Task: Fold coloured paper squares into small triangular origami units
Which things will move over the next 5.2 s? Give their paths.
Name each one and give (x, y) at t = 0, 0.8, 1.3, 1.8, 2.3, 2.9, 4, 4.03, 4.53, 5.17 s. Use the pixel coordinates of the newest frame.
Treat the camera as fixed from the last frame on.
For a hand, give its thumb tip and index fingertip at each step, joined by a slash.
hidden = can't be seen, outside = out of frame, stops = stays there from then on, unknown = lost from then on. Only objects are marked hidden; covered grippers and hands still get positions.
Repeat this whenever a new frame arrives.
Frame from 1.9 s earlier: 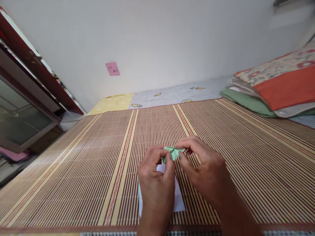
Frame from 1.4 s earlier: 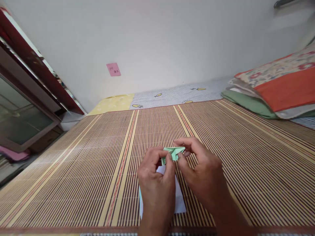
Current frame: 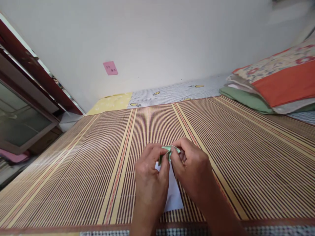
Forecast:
small green folded origami unit: (169, 152) (168, 153) (168, 153) (169, 154) (166, 159) (164, 155) (164, 134) (161, 131) (152, 127) (153, 129)
left hand: (165, 155)/(174, 155) (164, 152)/(171, 154) (163, 152)/(170, 155) (165, 153)/(172, 156) (162, 155)/(168, 160) (159, 151)/(160, 145) (141, 140)/(144, 140) (139, 140)/(142, 140) (134, 141)/(136, 142) (132, 142)/(134, 142)
right hand: (175, 148)/(172, 152) (174, 150)/(171, 143) (174, 150)/(171, 146) (176, 149)/(174, 152) (171, 157)/(169, 164) (172, 156)/(172, 165) (171, 129)/(170, 132) (167, 127)/(167, 129) (153, 124)/(156, 121) (154, 129)/(155, 126)

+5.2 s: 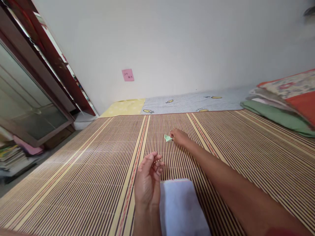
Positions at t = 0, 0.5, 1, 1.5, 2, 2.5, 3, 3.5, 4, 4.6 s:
lavender paper square: (179, 206) (179, 206) (179, 206) (179, 206) (179, 206) (179, 206) (175, 204) (186, 157) (177, 155) (186, 163)
pale green paper square: hidden hidden hidden hidden hidden hidden hidden (200, 197) (198, 188) (204, 195)
left hand: (154, 154)/(155, 153) (155, 153)/(156, 153) (154, 154)/(155, 154) (155, 154)/(155, 154) (154, 154)/(155, 154) (134, 155)/(137, 154) (134, 154)/(136, 154) (170, 164)/(175, 162) (179, 168)/(176, 173) (191, 172)/(192, 174)

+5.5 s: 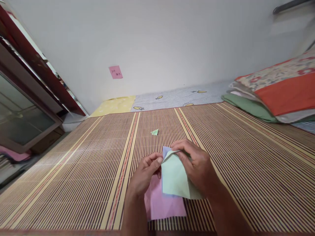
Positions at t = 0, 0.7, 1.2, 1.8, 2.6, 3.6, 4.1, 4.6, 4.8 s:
lavender paper square: (165, 153) (167, 192) (155, 154) (142, 144) (171, 149) (163, 145) (163, 143) (162, 141) (165, 139)
pale green paper square: (176, 176) (171, 172) (176, 145) (155, 187) (173, 186) stops
left hand: (163, 156)/(167, 161) (167, 165)/(170, 158) (149, 154)/(146, 152) (136, 152)/(134, 147) (154, 149)/(152, 154) (160, 148)/(157, 148) (161, 149)/(160, 152) (162, 148)/(164, 153) (164, 148)/(167, 147)
right hand: (179, 150)/(173, 153) (174, 149)/(170, 150) (190, 139)/(190, 139) (162, 190)/(160, 191) (184, 145)/(188, 155) (176, 144)/(179, 149) (178, 143)/(179, 147) (178, 149)/(174, 150) (178, 146)/(179, 152)

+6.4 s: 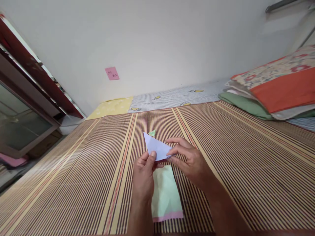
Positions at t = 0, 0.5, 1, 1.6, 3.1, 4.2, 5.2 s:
lavender paper square: (157, 148) (161, 147) (168, 156) (171, 156) (162, 157) (164, 156) (163, 161)
left hand: (157, 150)/(160, 151) (164, 151)/(166, 149) (169, 158)/(171, 157) (168, 158)/(172, 160) (159, 150)/(159, 151) (161, 155)/(163, 149) (163, 155)/(162, 157)
right hand: (170, 155)/(167, 158) (173, 148)/(174, 146) (178, 147)/(176, 149) (175, 153)/(178, 162) (165, 153)/(167, 159) (172, 147)/(170, 147) (171, 154)/(174, 161)

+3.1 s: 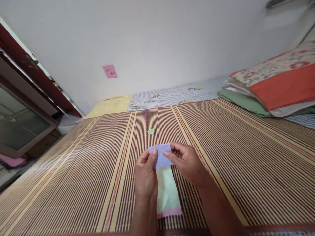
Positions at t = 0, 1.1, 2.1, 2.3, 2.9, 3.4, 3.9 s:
lavender paper square: (160, 155) (163, 154) (161, 159) (159, 159) (159, 159) (164, 161) (170, 161)
left hand: (157, 149)/(158, 150) (159, 153)/(162, 147) (161, 153)/(160, 155) (159, 152)/(157, 155) (160, 153)/(154, 156) (165, 153)/(155, 149) (166, 154)/(167, 155)
right hand: (163, 151)/(165, 157) (170, 145)/(168, 145) (169, 152)/(172, 159) (167, 153)/(172, 160) (168, 155)/(176, 162) (166, 150)/(168, 155) (171, 148)/(176, 154)

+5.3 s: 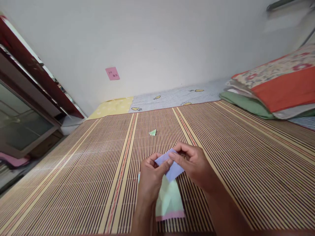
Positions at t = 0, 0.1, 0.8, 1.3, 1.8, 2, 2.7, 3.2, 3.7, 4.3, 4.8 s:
lavender paper square: (170, 165) (170, 163) (168, 162) (174, 172) (169, 177) (176, 171) (165, 146) (168, 155) (166, 154) (162, 151) (162, 148)
left hand: (175, 160)/(168, 165) (172, 158)/(167, 163) (173, 161)/(167, 164) (178, 168)/(168, 175) (170, 163)/(164, 167) (170, 163)/(165, 168) (161, 152)/(156, 154) (169, 158)/(165, 161) (165, 155)/(163, 154) (162, 154)/(163, 155) (160, 153)/(162, 151)
right hand: (170, 153)/(173, 160) (170, 151)/(173, 159) (169, 153)/(172, 159) (173, 148)/(179, 161) (168, 168)/(178, 174) (174, 156)/(180, 164) (166, 153)/(164, 147) (172, 156)/(176, 162) (172, 152)/(170, 155) (170, 150)/(170, 154) (169, 149)/(171, 154)

